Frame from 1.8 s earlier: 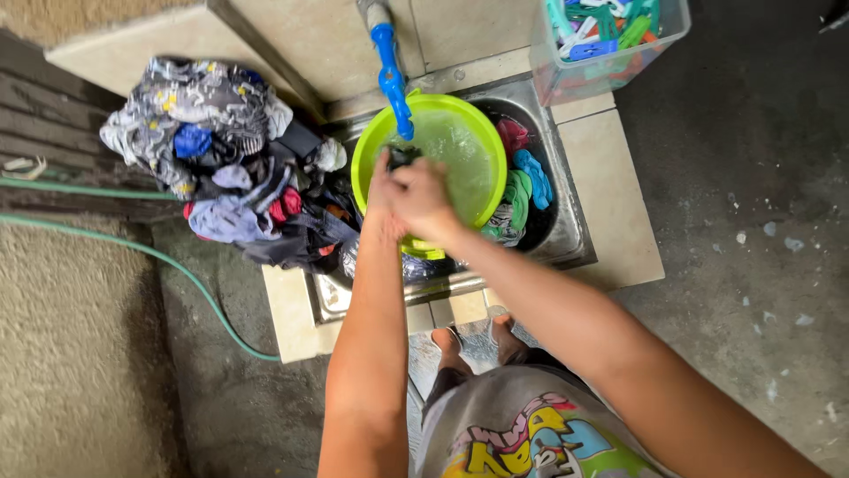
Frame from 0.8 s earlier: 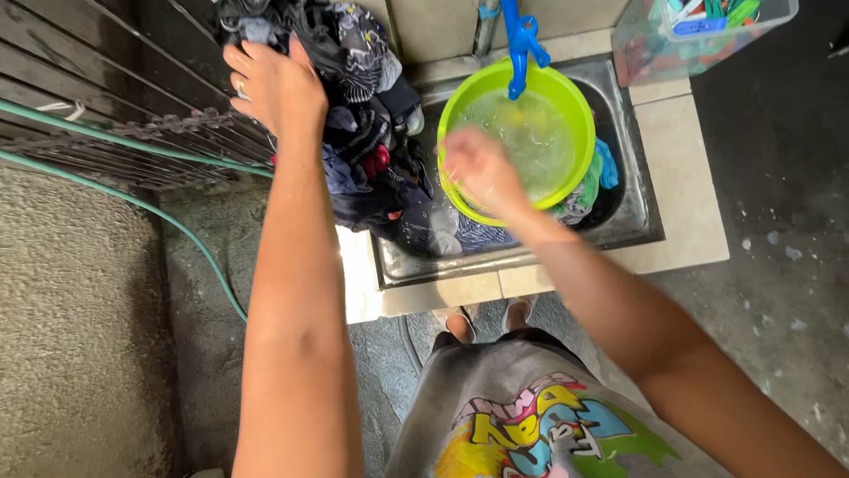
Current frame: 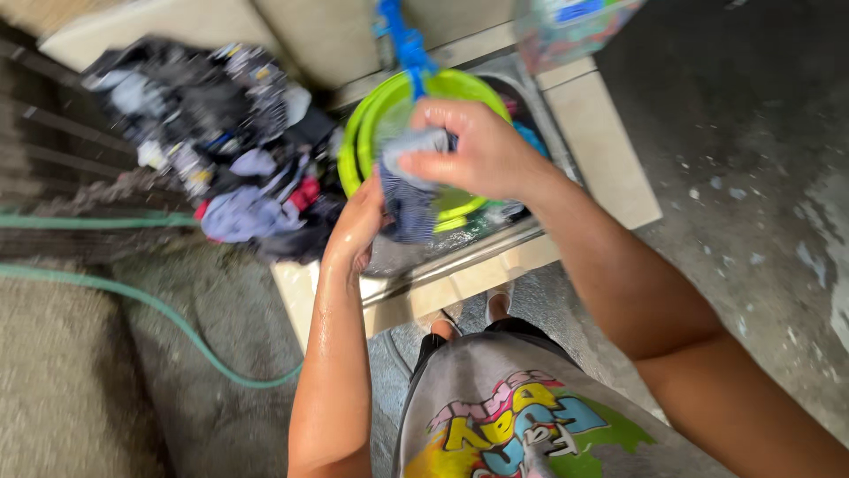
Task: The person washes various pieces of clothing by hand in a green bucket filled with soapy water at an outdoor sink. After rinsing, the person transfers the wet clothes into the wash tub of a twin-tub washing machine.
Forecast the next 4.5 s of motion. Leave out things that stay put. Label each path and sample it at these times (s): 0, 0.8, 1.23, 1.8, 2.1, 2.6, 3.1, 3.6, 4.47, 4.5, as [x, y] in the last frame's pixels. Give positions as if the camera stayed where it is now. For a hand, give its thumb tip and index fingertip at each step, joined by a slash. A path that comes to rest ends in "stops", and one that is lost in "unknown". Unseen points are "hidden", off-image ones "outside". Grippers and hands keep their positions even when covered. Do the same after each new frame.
blue striped garment: [411, 179] [388, 147] [407, 150] [410, 164] [409, 169] [282, 130] [167, 95] [214, 108] stops
light green and white garments: [515, 175] [515, 175] [515, 175] [515, 175] [515, 175] [515, 175] [515, 175] [512, 173] [455, 162] [452, 167]
left hand: [376, 174]/[396, 187] [367, 131]/[383, 134] [376, 123]/[401, 123] [382, 122]/[405, 125] [388, 169]/[418, 155] [177, 114]/[181, 121] [222, 130]/[187, 110] [254, 154]/[232, 138] [423, 169]/[421, 156] [425, 174]/[423, 161]
right hand: [411, 167]/[423, 159] [403, 137]/[408, 157] [413, 128]/[411, 142] [423, 133]/[444, 147] [369, 183]/[381, 184] [351, 49]/[347, 76] [226, 128]/[179, 98] [507, 178]/[515, 131] [466, 160]/[455, 131] [459, 167]/[443, 139]

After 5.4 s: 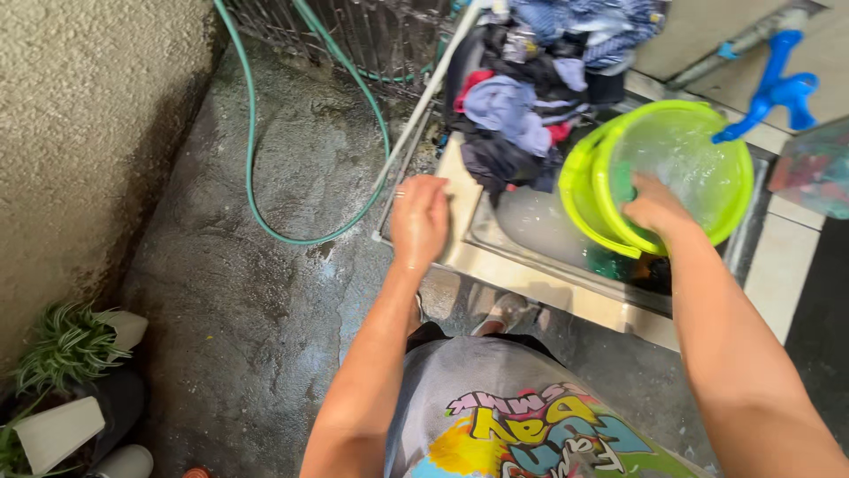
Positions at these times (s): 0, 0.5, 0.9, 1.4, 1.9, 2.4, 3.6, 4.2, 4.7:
light green and white garments: [624, 186] [719, 197] [670, 205] [648, 203] [622, 206] [694, 195] [527, 221] stops
yellow garment: [664, 173] [664, 173] [664, 173] [664, 173] [664, 173] hidden [626, 198] [680, 188] [663, 179]
left hand: [439, 195]/[443, 185] [658, 192]/[658, 182] [660, 167]/[665, 176] [639, 146]/[652, 157] [626, 190]/[614, 173] [681, 124]/[699, 149] [489, 166]/[479, 148] [659, 169]/[664, 156] [637, 145]/[643, 163]
right hand: [616, 206]/[630, 174] [772, 168]/[783, 194] [682, 176]/[680, 183] [643, 180]/[639, 192] [614, 195]/[611, 186] [698, 142]/[681, 152] [631, 166]/[637, 146] [656, 180]/[665, 193] [620, 172]/[623, 177]

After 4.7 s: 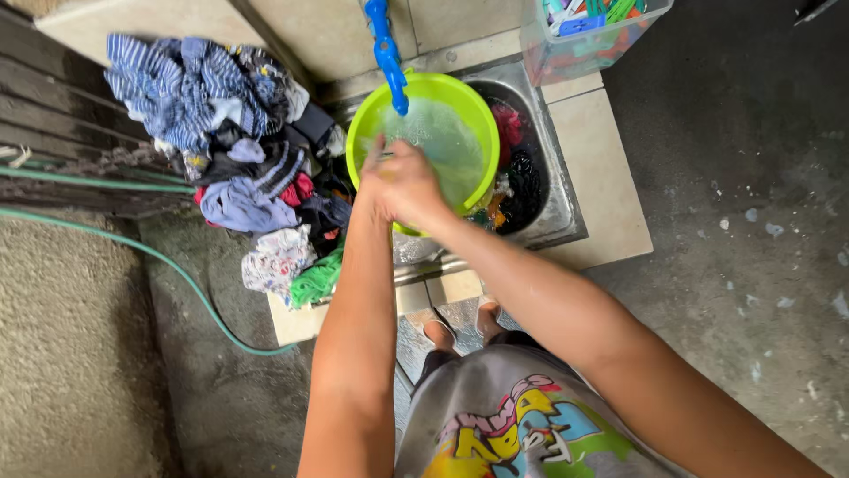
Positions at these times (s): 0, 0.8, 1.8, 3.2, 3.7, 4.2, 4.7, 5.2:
lime green bucket: [423, 150] [423, 150] [423, 150] [424, 150] [444, 162] [456, 163] stops
yellow garment: [391, 170] [282, 284] [275, 280] stops
bright blue garment: hidden [402, 165] [366, 164] [272, 253] stops
dark green garment: [479, 219] [479, 219] [479, 219] [486, 140] [476, 142] [469, 144] [462, 145] hidden
orange garment: [496, 210] [496, 210] [496, 210] [517, 154] [419, 157] stops
yellow and black garments: hidden hidden [493, 196] [512, 72] [443, 123] stops
black garment: [524, 179] [524, 179] [524, 179] [578, 154] [454, 184] stops
black garment: hidden hidden hidden hidden hidden hidden [551, 153] [458, 166]
left hand: [383, 142]/[410, 145] [280, 249]/[240, 248] [396, 116]/[435, 121] [383, 183]/[343, 152] [428, 218]/[370, 196] [394, 214]/[392, 199] [393, 216]/[387, 205] [365, 113]/[364, 107]
right hand: [376, 178]/[386, 177] [290, 268]/[272, 257] [362, 165]/[380, 175] [549, 112]/[530, 69] [548, 92]/[553, 75] [515, 193]/[515, 186] [579, 135]/[570, 127] [461, 189]/[463, 134]

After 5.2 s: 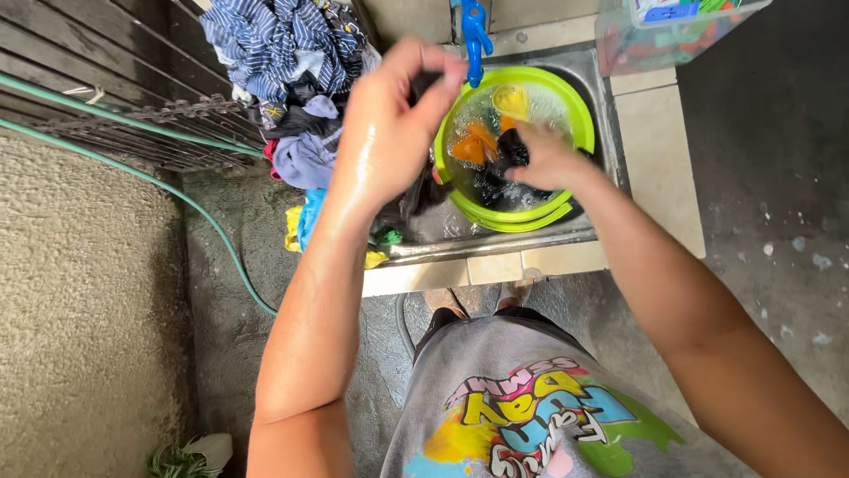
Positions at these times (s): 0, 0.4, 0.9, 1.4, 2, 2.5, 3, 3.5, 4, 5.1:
blue striped garment: [276, 46] [276, 46] [361, 60] [323, 62] [307, 78] [316, 77] stops
dark green garment: hidden hidden hidden hidden hidden hidden hidden hidden [488, 174] [480, 121]
black garment: [511, 151] [533, 158] [508, 173] [514, 172] [517, 149] [517, 149] hidden hidden hidden hidden
pile of mixed wet clothes: [316, 139] [316, 139] [383, 153] [369, 150] [365, 149] [371, 143] [374, 155] stops
left hand: [460, 72]/[457, 67] [516, 114]/[509, 104] [387, 138]/[381, 90] [356, 140]/[337, 93] [345, 143]/[330, 99] [345, 139]/[334, 93] [463, 93]/[469, 95] [469, 112]/[482, 104] [466, 107]/[483, 106] [474, 92]/[475, 92]
right hand: [511, 174]/[520, 119] [565, 121]/[550, 100] [524, 168]/[519, 154] [491, 163]/[491, 152] [432, 151]/[397, 161] [411, 168]/[416, 168] [492, 146]/[496, 145] [468, 123]/[477, 144] [470, 140]/[471, 140] [497, 142]/[513, 109]

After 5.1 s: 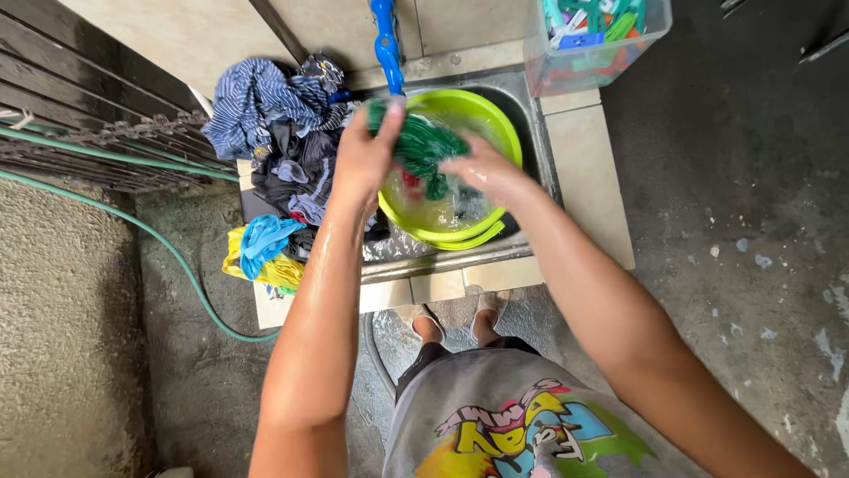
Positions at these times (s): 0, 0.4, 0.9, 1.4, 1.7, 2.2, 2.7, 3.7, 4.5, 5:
dark green garment: [422, 146] [433, 147] [405, 171] [434, 174] [440, 166] [291, 126] [309, 122] stops
orange garment: [451, 156] [451, 156] [451, 156] [451, 156] [451, 156] [451, 156] [448, 149] [434, 169] [412, 148] [281, 135]
left hand: [407, 121]/[411, 119] [410, 119]/[434, 130] [419, 135]/[440, 142] [414, 146]/[416, 156] [401, 138]/[424, 134] [234, 101]/[221, 103] [430, 147]/[436, 152] [392, 141]/[415, 141] [417, 134]/[428, 127] [233, 168]/[237, 163]
right hand: [438, 167]/[455, 134] [437, 120]/[458, 144] [397, 167]/[406, 170] [438, 143]/[451, 140] [367, 194]/[380, 199] [374, 107]/[376, 112] [408, 144]/[429, 157] [444, 136]/[459, 141] [377, 190]/[392, 189] [342, 117]/[366, 114]

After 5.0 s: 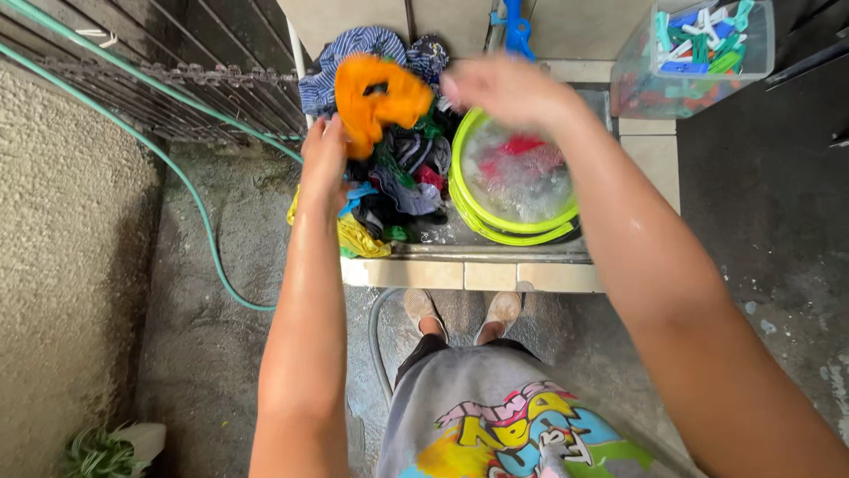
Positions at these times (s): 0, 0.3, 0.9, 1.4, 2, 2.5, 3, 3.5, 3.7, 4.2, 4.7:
orange garment: [375, 98] [380, 124] stops
pinkish red garment: [515, 154] [507, 178] [517, 165] [490, 163] [379, 156] [355, 161] stops
yellow and black garments: hidden hidden hidden hidden hidden [533, 139] [511, 167] [472, 163] [474, 177] [436, 112] [380, 120]
left hand: [337, 115]/[333, 114] [449, 131]/[451, 131] [487, 123]/[508, 142] [499, 132]/[512, 141] [333, 129]/[325, 130] [501, 124]/[510, 136] [488, 131]/[504, 136] [469, 124]/[494, 126] [469, 130]/[494, 135] [373, 90]/[399, 111] [373, 146]/[346, 116]
right hand: [452, 89]/[470, 92] [504, 169]/[506, 155] [531, 109]/[530, 133] [484, 156]/[487, 166] [487, 145]/[498, 144] [555, 113]/[549, 116] [527, 130]/[533, 141] [469, 166]/[486, 155] [463, 189]/[481, 188] [465, 54]/[478, 67] [518, 29]/[522, 28]

